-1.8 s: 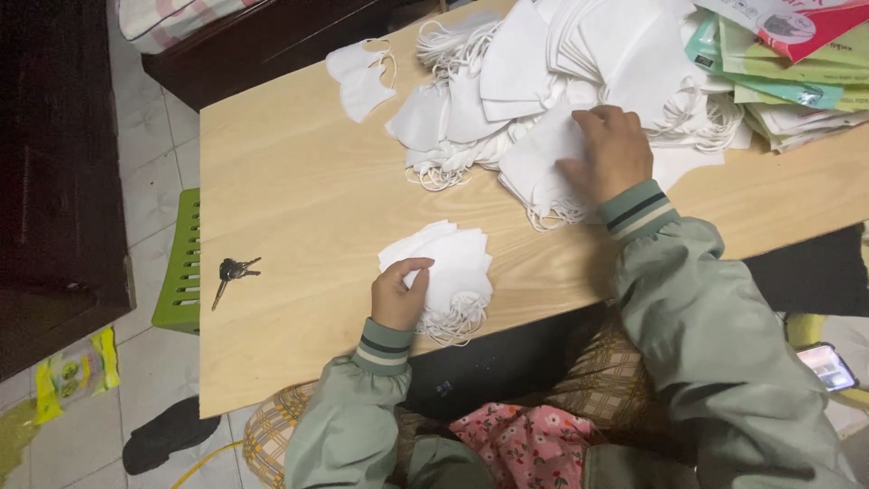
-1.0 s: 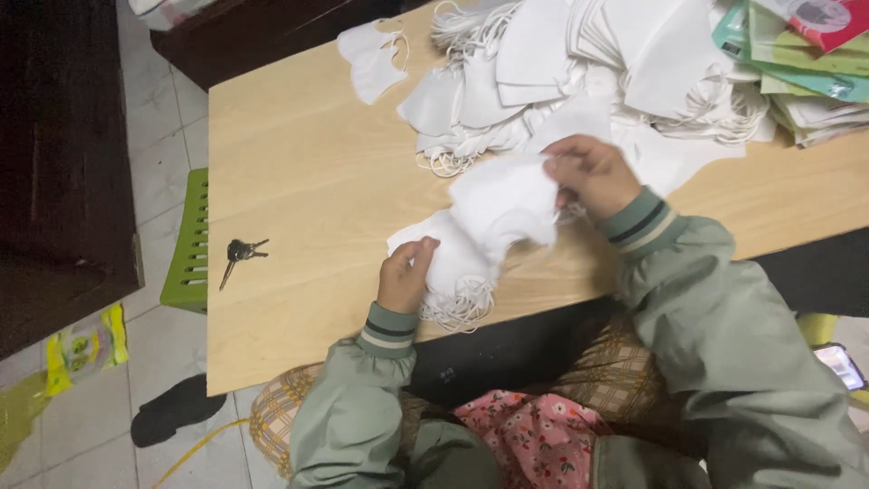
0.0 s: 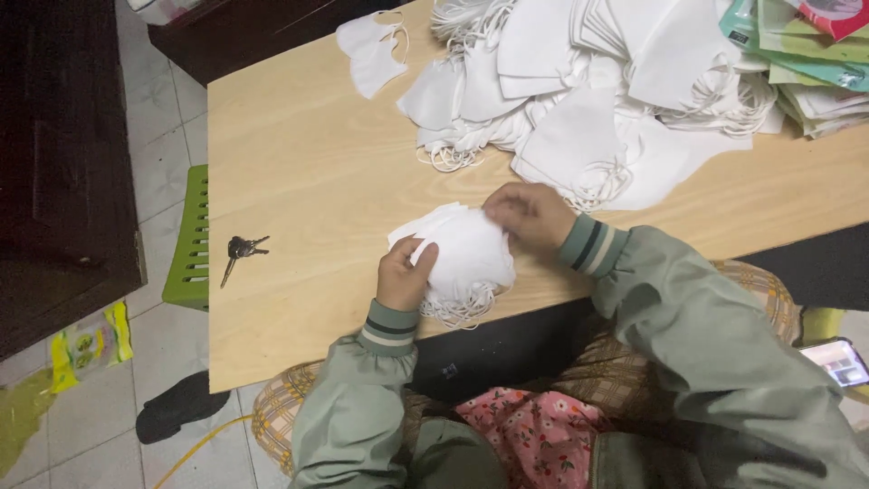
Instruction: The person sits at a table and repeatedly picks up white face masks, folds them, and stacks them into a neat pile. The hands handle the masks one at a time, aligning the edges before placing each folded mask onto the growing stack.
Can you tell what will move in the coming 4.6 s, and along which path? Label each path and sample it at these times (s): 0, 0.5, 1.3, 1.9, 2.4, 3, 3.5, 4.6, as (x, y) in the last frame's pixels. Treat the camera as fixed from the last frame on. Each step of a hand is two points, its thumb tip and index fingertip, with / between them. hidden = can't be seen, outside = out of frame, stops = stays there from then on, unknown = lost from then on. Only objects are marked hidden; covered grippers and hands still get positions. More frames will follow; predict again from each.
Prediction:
white face mask: (570, 143) (561, 144) (464, 237) (464, 237) hidden hidden hidden hidden
white face mask: hidden hidden (558, 142) (556, 150) (480, 223) (467, 242) (467, 242) hidden
white face mask: hidden hidden hidden hidden hidden (567, 154) (554, 162) (466, 237)
right hand: (489, 211)/(484, 205) (588, 140)/(603, 83) (547, 163)/(548, 138) (594, 127)/(600, 115) (514, 212)/(510, 208) (499, 221)/(499, 222) (586, 158)/(605, 131) (540, 174)/(543, 157)

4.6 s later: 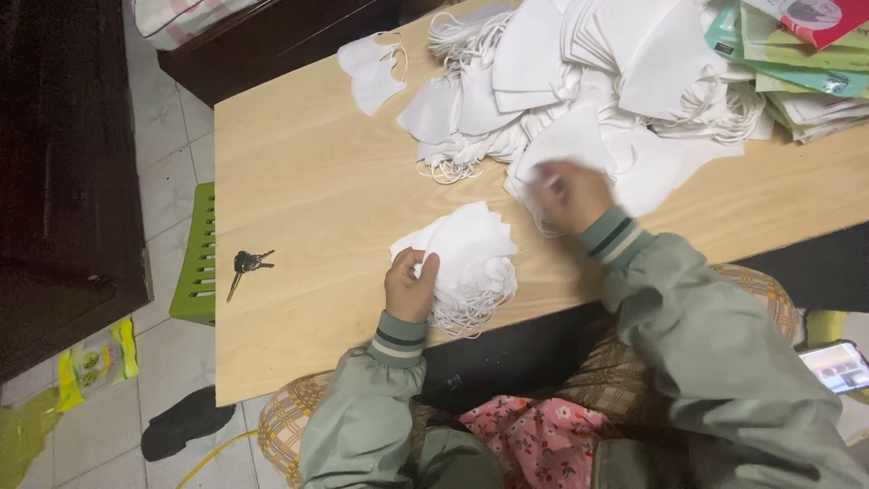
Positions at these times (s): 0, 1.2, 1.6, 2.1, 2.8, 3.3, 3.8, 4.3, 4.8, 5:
white face mask: (559, 152) (469, 251) (469, 251) hidden hidden hidden hidden hidden hidden hidden
white face mask: hidden (546, 170) (541, 187) (478, 234) (475, 266) hidden hidden hidden hidden hidden
white face mask: hidden hidden hidden hidden (546, 193) (512, 170) (475, 234) (467, 236) (438, 247) (392, 253)
left hand: (432, 256)/(434, 262) (434, 254)/(438, 254) (428, 255)/(432, 261) (414, 257)/(415, 247) (450, 268)/(449, 250) (441, 257)/(444, 250) (421, 252)/(432, 252) (397, 251)/(419, 255) (398, 246)/(392, 221) (340, 258)/(349, 228)
right hand: (533, 185)/(536, 169) (510, 200)/(509, 190) (576, 165)/(587, 152) (527, 187)/(525, 173) (579, 195)/(579, 150) (561, 155)/(572, 139) (510, 185)/(509, 183) (496, 191)/(498, 186) (437, 291)/(451, 234) (444, 322)/(423, 275)

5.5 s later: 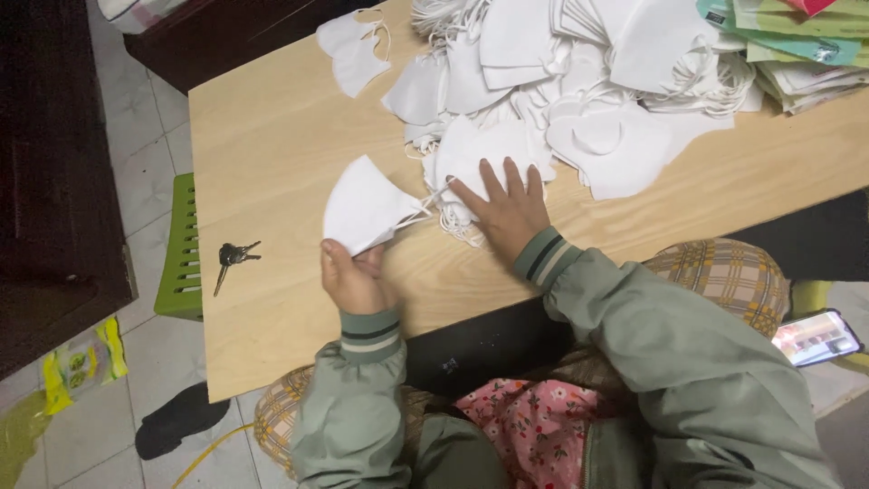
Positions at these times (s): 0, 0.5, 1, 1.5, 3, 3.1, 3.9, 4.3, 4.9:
neat stack of white face masks: hidden hidden hidden (425, 267) (429, 280) stops
white face mask: (367, 206) (377, 219) (407, 241) hidden hidden hidden hidden hidden hidden
white face mask: hidden (482, 160) (481, 153) (425, 257) hidden hidden hidden hidden hidden
white face mask: hidden hidden hidden hidden (454, 180) (429, 231) (416, 273) hidden hidden
white face mask: hidden hidden hidden hidden hidden hidden (476, 253) (447, 270) (422, 271)
left hand: (323, 240)/(332, 218) (330, 242)/(338, 226) (364, 247)/(379, 236) (403, 270)/(389, 256) (395, 281)/(393, 271) (390, 281)/(393, 271) (381, 289)/(374, 269) (394, 286)/(394, 273) (392, 284)/(384, 270)
right hand: (479, 222)/(450, 181) (488, 198)/(484, 167) (497, 180)/(494, 171) (434, 269)/(432, 256) (470, 209)/(467, 198) (442, 261)/(448, 257) (489, 242)/(489, 220) (483, 225)/(483, 218) (486, 219)/(487, 208)

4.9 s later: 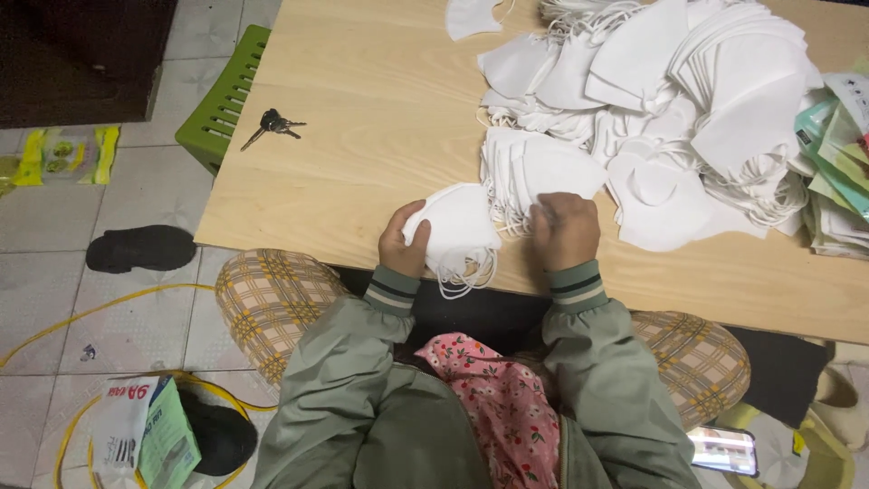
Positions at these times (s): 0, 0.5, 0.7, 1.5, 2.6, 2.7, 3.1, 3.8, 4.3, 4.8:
neat stack of white face masks: (455, 234) (453, 230) (449, 232) (452, 234) (457, 226) (456, 217) (468, 189) (469, 197) (471, 206) (463, 189)
white face mask: (559, 168) (454, 221) (449, 222) hidden hidden hidden hidden hidden hidden hidden
white face mask: hidden hidden (559, 173) (477, 212) hidden hidden hidden hidden hidden hidden
white face mask: hidden hidden hidden (561, 178) (469, 220) (461, 207) (472, 177) hidden hidden hidden
white face mask: hidden hidden hidden hidden hidden (563, 180) (563, 172) (487, 173) (480, 192) (475, 178)
left hand: (423, 219)/(421, 203) (417, 222)/(422, 217) (423, 219)/(423, 209) (417, 211)/(431, 209) (435, 214)/(434, 204) (430, 203)/(432, 189) (445, 163)/(453, 153) (475, 148)/(472, 155) (455, 170)/(459, 161) (445, 161)/(459, 156)
right hand: (534, 206)/(540, 197) (447, 258)/(445, 253) (470, 239)/(472, 232) (468, 245)/(471, 241) (455, 248)/(453, 243) (489, 220)/(490, 211) (543, 212)/(544, 182) (481, 200)/(474, 193) (565, 176)/(589, 134) (596, 137)/(596, 127)

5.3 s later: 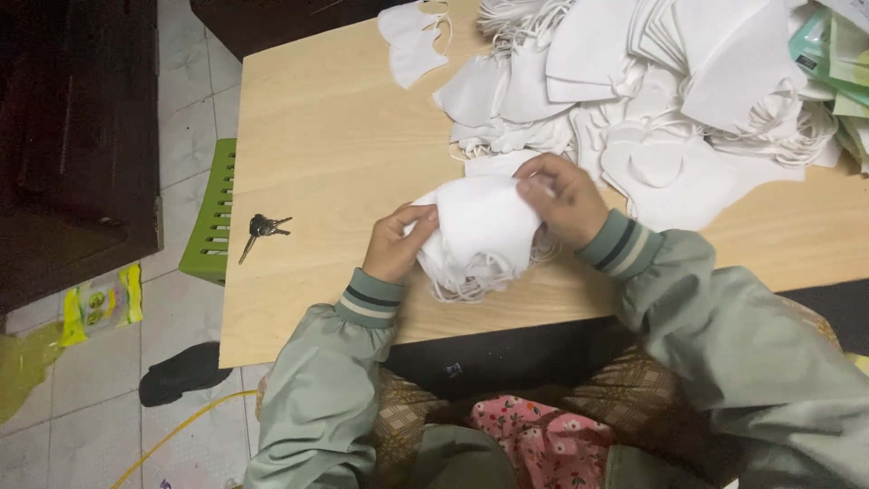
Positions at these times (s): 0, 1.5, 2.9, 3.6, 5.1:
white face mask: (485, 224) (459, 233) hidden hidden hidden
white face mask: hidden (521, 187) (469, 236) (458, 230) hidden
white face mask: hidden hidden (511, 175) (526, 183) (469, 234)
left hand: (438, 216)/(442, 208) (422, 218)/(426, 195) (438, 220)/(441, 214) (419, 216)/(433, 206) (442, 220)/(425, 204)
right hand: (519, 182)/(516, 172) (539, 192)/(546, 155) (509, 193)/(509, 189) (561, 156)/(556, 146) (509, 201)/(510, 198)

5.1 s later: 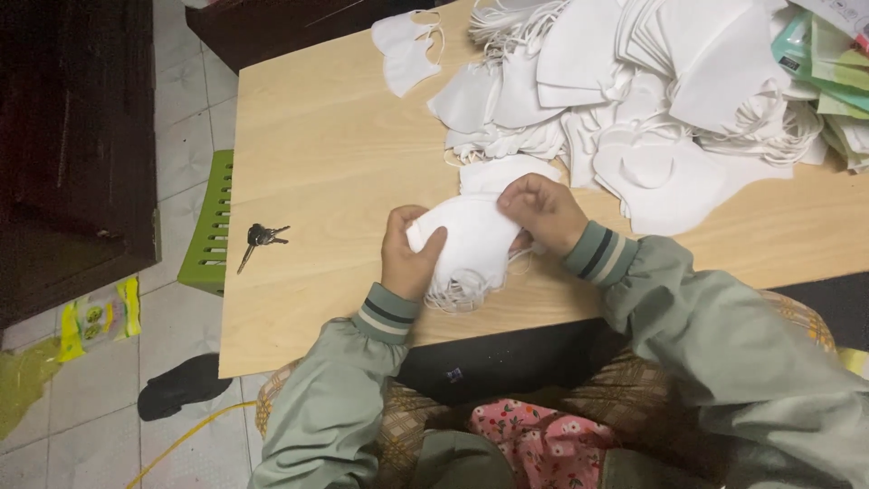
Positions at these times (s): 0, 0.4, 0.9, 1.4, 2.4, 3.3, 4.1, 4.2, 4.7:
loose stack of white face masks: (505, 183) (505, 183) (505, 183) (505, 183) (576, 161) (576, 178) stops
white face mask: (505, 174) (522, 194) (530, 162) (466, 240) (460, 236) hidden hidden hidden hidden
white face mask: hidden hidden hidden hidden (570, 152) (467, 230) (460, 223) (457, 221) hidden
white face mask: hidden hidden hidden hidden hidden (571, 153) (560, 150) (543, 163) (483, 219)
left hand: (438, 225)/(421, 209) (430, 226)/(436, 215) (424, 216)/(428, 211) (441, 222)/(439, 218) (430, 225)/(427, 214) (438, 224)/(438, 224) (428, 219)/(428, 204) (421, 216)/(412, 186) (431, 215)/(445, 208)
right hand: (504, 204)/(505, 201) (533, 204)/(547, 166) (564, 141)/(572, 136) (496, 200)/(496, 196) (602, 158)/(629, 119) (492, 222)/(500, 213) (602, 120)/(608, 116) (591, 125)/(597, 122) (526, 193)/(524, 183)

